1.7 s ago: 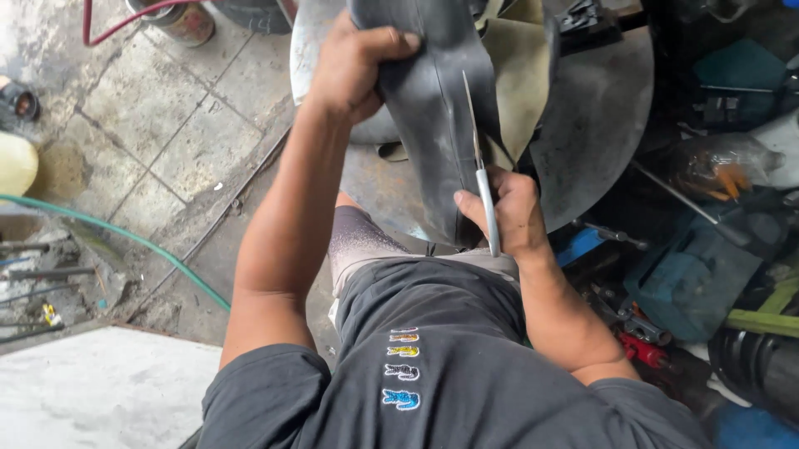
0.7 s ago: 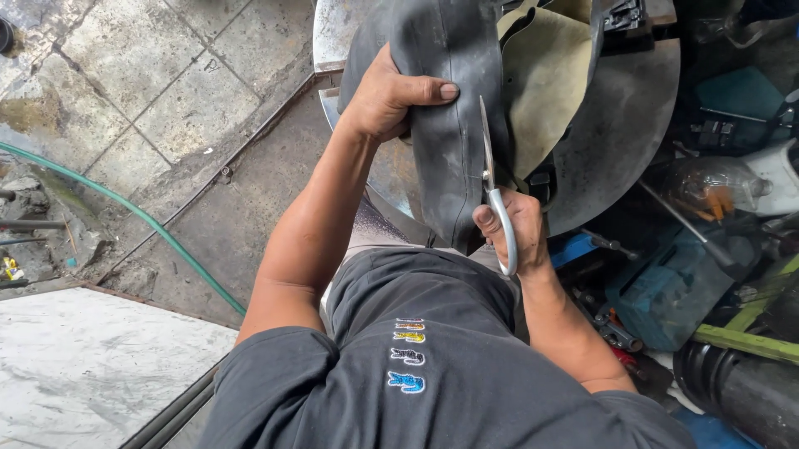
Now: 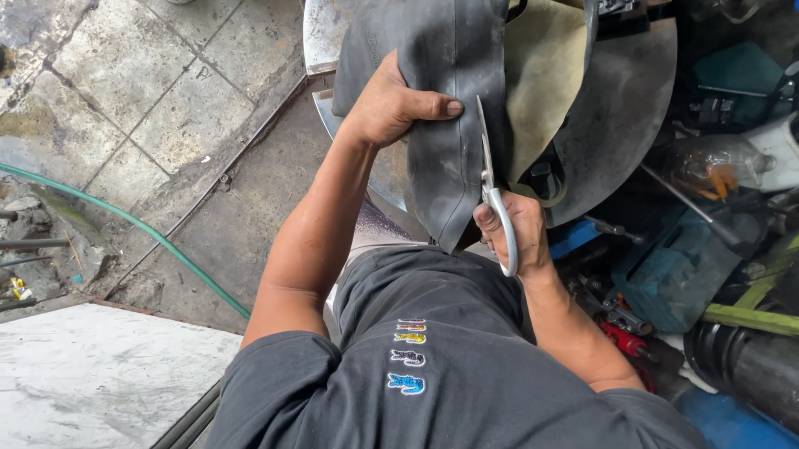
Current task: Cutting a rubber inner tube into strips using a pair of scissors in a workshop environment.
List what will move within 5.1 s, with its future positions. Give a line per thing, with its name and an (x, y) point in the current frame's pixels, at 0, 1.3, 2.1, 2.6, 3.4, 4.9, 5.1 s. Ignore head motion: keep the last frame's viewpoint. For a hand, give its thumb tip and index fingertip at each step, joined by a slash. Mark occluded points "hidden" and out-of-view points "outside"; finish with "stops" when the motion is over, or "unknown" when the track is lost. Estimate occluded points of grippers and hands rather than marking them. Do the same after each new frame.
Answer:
scissors with grey handles: (488, 181) (505, 179) (506, 169) (504, 165) (503, 153) (563, 130) (563, 124)
black rubber inner tube: (452, 110) (476, 103) (476, 105) (476, 105) (470, 106) (509, 96) (504, 95)
left hand: (457, 108)/(459, 63) (488, 146)/(492, 111) (490, 170)/(493, 134) (490, 187)/(494, 149) (471, 197)/(473, 168) outside outside
right hand: (478, 209)/(486, 230) (492, 197)/(484, 216) (489, 174)/(485, 206) (490, 174)/(486, 211) (490, 161)/(491, 196) (518, 162)/(565, 186) (521, 157)/(574, 182)

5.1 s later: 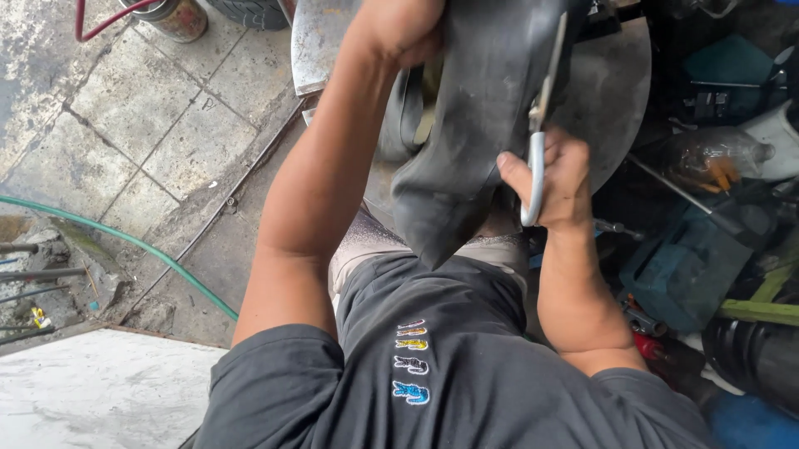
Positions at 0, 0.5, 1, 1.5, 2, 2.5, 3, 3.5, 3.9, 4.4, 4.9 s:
scissors with grey handles: (537, 122) (505, 157) (497, 160) (496, 161) (495, 159) (499, 162) (498, 168) (501, 166) (505, 160) (505, 151) (501, 150)
black rubber inner tube: (481, 100) (457, 114) (449, 114) (448, 113) (445, 117) (445, 99) (446, 109) (448, 113) stops
left hand: outside (460, 76)/(453, 38) (453, 74)/(448, 52) (452, 76)/(450, 45) (453, 94)/(454, 46) (462, 116)/(469, 79) (456, 136)/(464, 104) (463, 151)/(467, 125) (469, 166)/(477, 135) (461, 173)/(471, 144) (464, 173)/(471, 149)
right hand: (500, 157)/(552, 177) (486, 184)/(498, 211) (484, 199)/(500, 212) (491, 202)/(482, 215) (489, 199)/(475, 191) (498, 201)/(501, 217) (500, 207)/(492, 223) (499, 201)/(495, 219) (497, 182)/(492, 212) (501, 169)/(488, 205) (495, 165)/(489, 203)

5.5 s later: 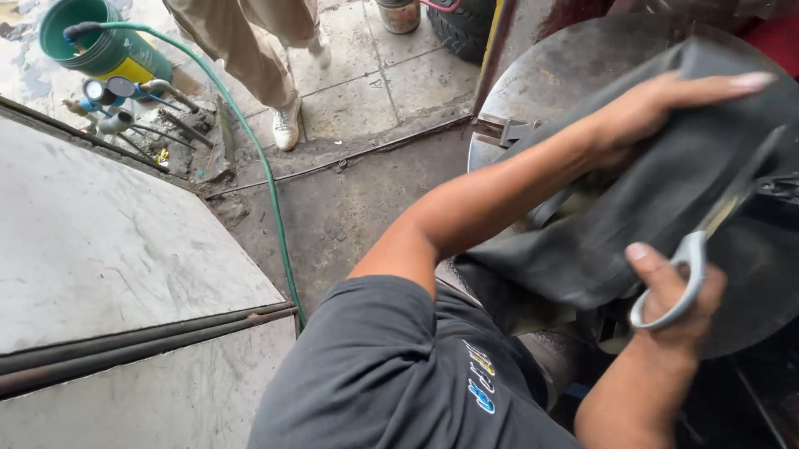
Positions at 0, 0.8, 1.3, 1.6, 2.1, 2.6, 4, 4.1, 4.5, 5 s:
scissors with grey handles: (702, 232) (646, 232) (660, 241) (662, 240) (661, 233) (665, 231) (612, 259) (614, 259) (621, 261) (621, 262)
black rubber inner tube: (662, 175) (658, 163) (654, 176) (652, 183) (668, 156) (654, 163) (636, 174) (633, 177) stops
left hand: (735, 93)/(770, 88) (700, 150)/(705, 131) (693, 163)/(709, 137) (688, 169)/(706, 145) (673, 184)/(697, 156) (655, 206)/(674, 186) (658, 135)/(679, 122) (654, 142)/(662, 133) stops
right hand: (634, 249)/(673, 284) (614, 254)/(626, 254) (631, 253)/(628, 282) (641, 257)/(627, 279) (645, 253)/(618, 243) (648, 250)/(631, 278) (587, 271)/(602, 286) (585, 271)/(606, 289) (599, 277)/(582, 267) (597, 283)/(580, 264)

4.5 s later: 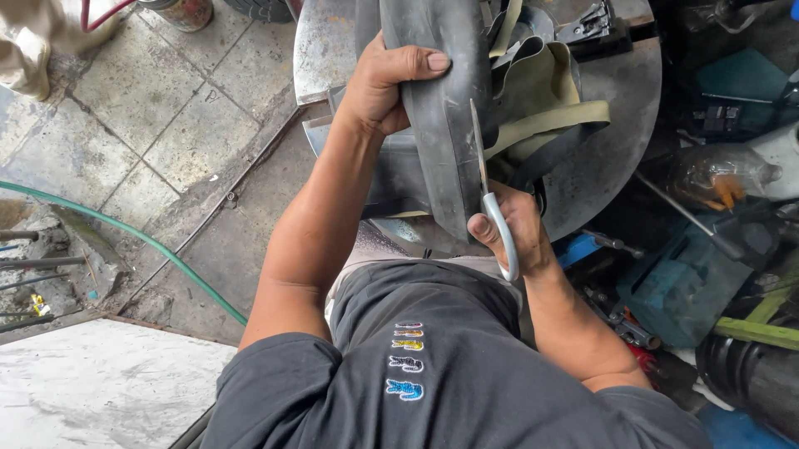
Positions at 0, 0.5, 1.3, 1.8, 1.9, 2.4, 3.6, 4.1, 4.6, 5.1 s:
scissors with grey handles: (486, 190) (484, 192) (487, 189) (496, 185) (498, 184) (502, 178) (498, 178) (520, 137) (543, 93) (460, 238)
black rubber inner tube: (444, 115) (445, 116) (450, 127) (462, 103) (462, 102) (467, 108) (463, 110) (468, 95) (472, 81) (396, 180)
left hand: (444, 65)/(448, 50) (447, 72)/(450, 57) (459, 103)/(473, 62) (474, 128)/(492, 88) (476, 129)/(496, 88) (483, 145)/(496, 115) (460, 151)/(497, 116) unknown
right hand: (471, 221)/(462, 208) (471, 230)/(458, 208) (478, 224)/(482, 231) (480, 219)/(480, 222) (482, 218)/(471, 198) (486, 213)/(499, 216) (463, 210)/(510, 229) unknown

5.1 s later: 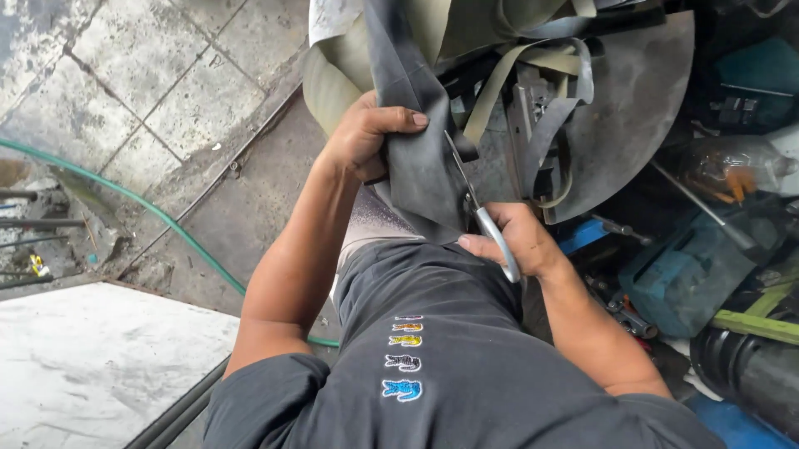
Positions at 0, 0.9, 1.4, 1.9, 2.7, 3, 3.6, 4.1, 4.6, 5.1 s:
scissors with grey handles: (476, 205) (470, 195) (473, 195) (475, 188) (475, 174) (475, 169) (473, 161) (474, 153) (483, 139) (491, 136)
black rubber inner tube: (416, 137) (414, 131) (421, 129) (427, 133) (431, 105) (430, 105) (433, 103) (437, 104) (452, 101) (464, 97)
left hand: (424, 122)/(430, 108) (420, 108)/(422, 93) (425, 106)/(432, 82) (432, 112)/(442, 83) (445, 132)/(461, 100) (446, 144)/(464, 110) (450, 163)/(456, 127) (452, 177)/(460, 147) (455, 190)/(463, 163) (455, 196)/(470, 162)
right hand: (461, 240)/(493, 240) (466, 231)/(470, 242) (465, 232)/(475, 244) (468, 225)/(476, 239) (465, 211)/(481, 223) (463, 204)/(488, 215) (463, 187)/(475, 222) (462, 178)/(473, 214) (465, 158)/(476, 195) (452, 173)/(482, 191)

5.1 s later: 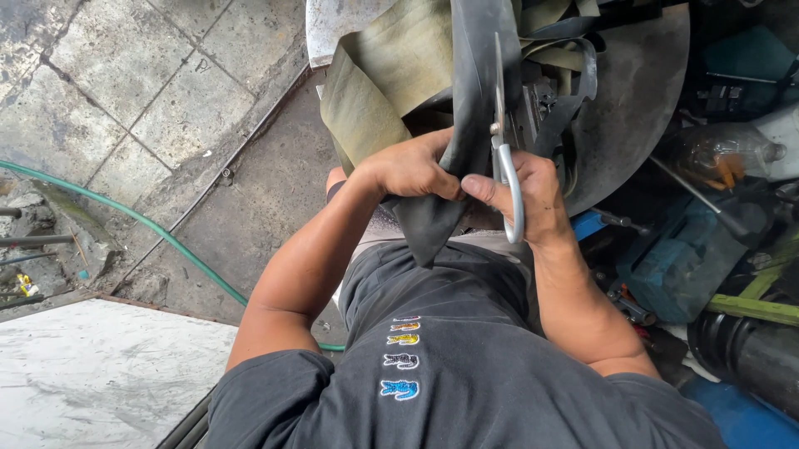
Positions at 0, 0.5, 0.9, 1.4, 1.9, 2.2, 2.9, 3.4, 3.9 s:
scissors with grey handles: (501, 136) (539, 176) (585, 179) (591, 181) (578, 181) (578, 182) (567, 180) (561, 165) (554, 154)
black rubber inner tube: (472, 97) (497, 131) (542, 141) (555, 139) (539, 135) (534, 134) (523, 139) (530, 109) (527, 109)
left hand: (466, 199)/(480, 163) (476, 108)/(498, 100) (573, 87)/(572, 73) (595, 66)/(589, 71) (579, 103)/(581, 83) (577, 102)/(576, 81) (554, 125)/(561, 99) (545, 142)/(553, 116) (537, 163)/(542, 122)
right hand: (462, 175)/(493, 191) (503, 208)/(528, 222) (545, 210)/(592, 230) (556, 217)/(606, 234) (558, 214)/(566, 236) (558, 212)/(567, 237) (558, 218)/(548, 230) (552, 200)/(553, 215) (541, 174)/(542, 205)

